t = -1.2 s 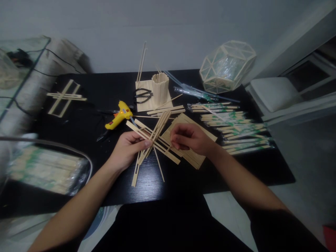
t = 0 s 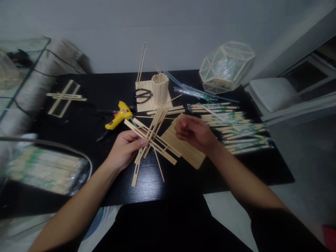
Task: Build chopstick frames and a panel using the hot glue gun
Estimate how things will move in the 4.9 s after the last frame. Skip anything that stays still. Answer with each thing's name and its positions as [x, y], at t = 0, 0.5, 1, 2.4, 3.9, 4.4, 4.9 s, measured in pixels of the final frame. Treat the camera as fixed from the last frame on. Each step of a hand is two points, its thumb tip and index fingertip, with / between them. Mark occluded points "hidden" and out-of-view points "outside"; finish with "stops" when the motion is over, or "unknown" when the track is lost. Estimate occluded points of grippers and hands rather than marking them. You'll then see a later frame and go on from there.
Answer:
right hand: [181, 121]/[184, 130] [173, 124]/[172, 128] [169, 131]/[168, 125] [167, 131]/[167, 130] [166, 134]/[168, 130] [163, 136]/[168, 132] [170, 126]/[172, 122]

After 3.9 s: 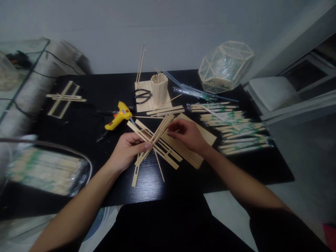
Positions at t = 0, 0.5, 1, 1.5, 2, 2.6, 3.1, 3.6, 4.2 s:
left hand: [153, 145]/[152, 142] [149, 142]/[150, 140] [148, 140]/[150, 138] [155, 145]/[154, 143] [163, 150]/[162, 149] [165, 154]/[160, 150] stops
right hand: [165, 133]/[168, 130] [163, 136]/[167, 132] [169, 126]/[172, 122] [162, 140]/[158, 139] [159, 142]/[158, 142] [159, 142]/[160, 142] [160, 143]/[160, 145] stops

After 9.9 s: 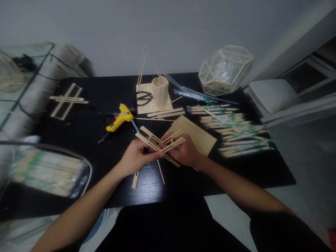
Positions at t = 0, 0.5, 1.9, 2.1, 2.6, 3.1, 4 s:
crossed chopstick frame assembly: [161, 144] [161, 144] [161, 146] [161, 146] [158, 143] [155, 141] [163, 136]
left hand: [164, 155]/[161, 154] [164, 154]/[162, 154] [164, 157]/[161, 155] [164, 157]/[161, 155] [162, 152]/[158, 152] [160, 150]/[158, 149] [163, 150]/[160, 144]
right hand: [161, 145]/[160, 146] [161, 145]/[160, 144] [165, 144]/[164, 145] [164, 143]/[164, 145] [163, 143]/[160, 145] [162, 145]/[159, 142] [161, 138]/[163, 138]

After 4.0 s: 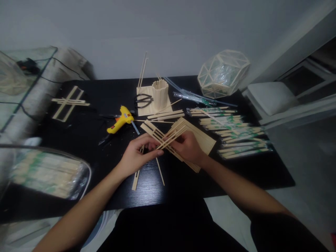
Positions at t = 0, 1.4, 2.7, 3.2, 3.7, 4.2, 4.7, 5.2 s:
crossed chopstick frame assembly: [163, 138] [169, 130] [169, 133] [170, 132] [166, 138] [166, 138] [167, 137] [167, 133]
left hand: [163, 151]/[160, 146] [156, 140]/[156, 139] [148, 135]/[143, 136] [144, 136]/[135, 149] [157, 145]/[155, 138] [156, 142]/[155, 145] [152, 140]/[150, 146] [152, 142]/[149, 144]
right hand: [161, 140]/[163, 140] [162, 138]/[162, 141] [160, 140]/[163, 142] [162, 138]/[164, 141] [161, 147]/[162, 143] [160, 149]/[161, 145] [160, 147]/[162, 144] [161, 141]/[164, 144]

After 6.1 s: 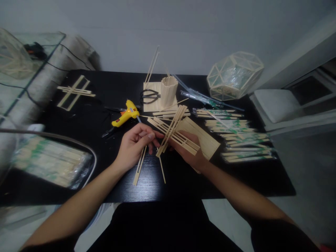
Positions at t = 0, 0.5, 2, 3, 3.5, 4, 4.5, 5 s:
crossed chopstick frame assembly: [172, 132] [173, 131] [175, 130] [170, 138] [169, 138] [171, 136] [169, 138] [168, 138]
left hand: [156, 134]/[152, 136] [159, 136]/[155, 139] [162, 140]/[160, 136] [162, 141]/[160, 142] [160, 141]/[157, 144] [159, 141]/[161, 138] [159, 142]/[160, 142] [158, 141]/[157, 144]

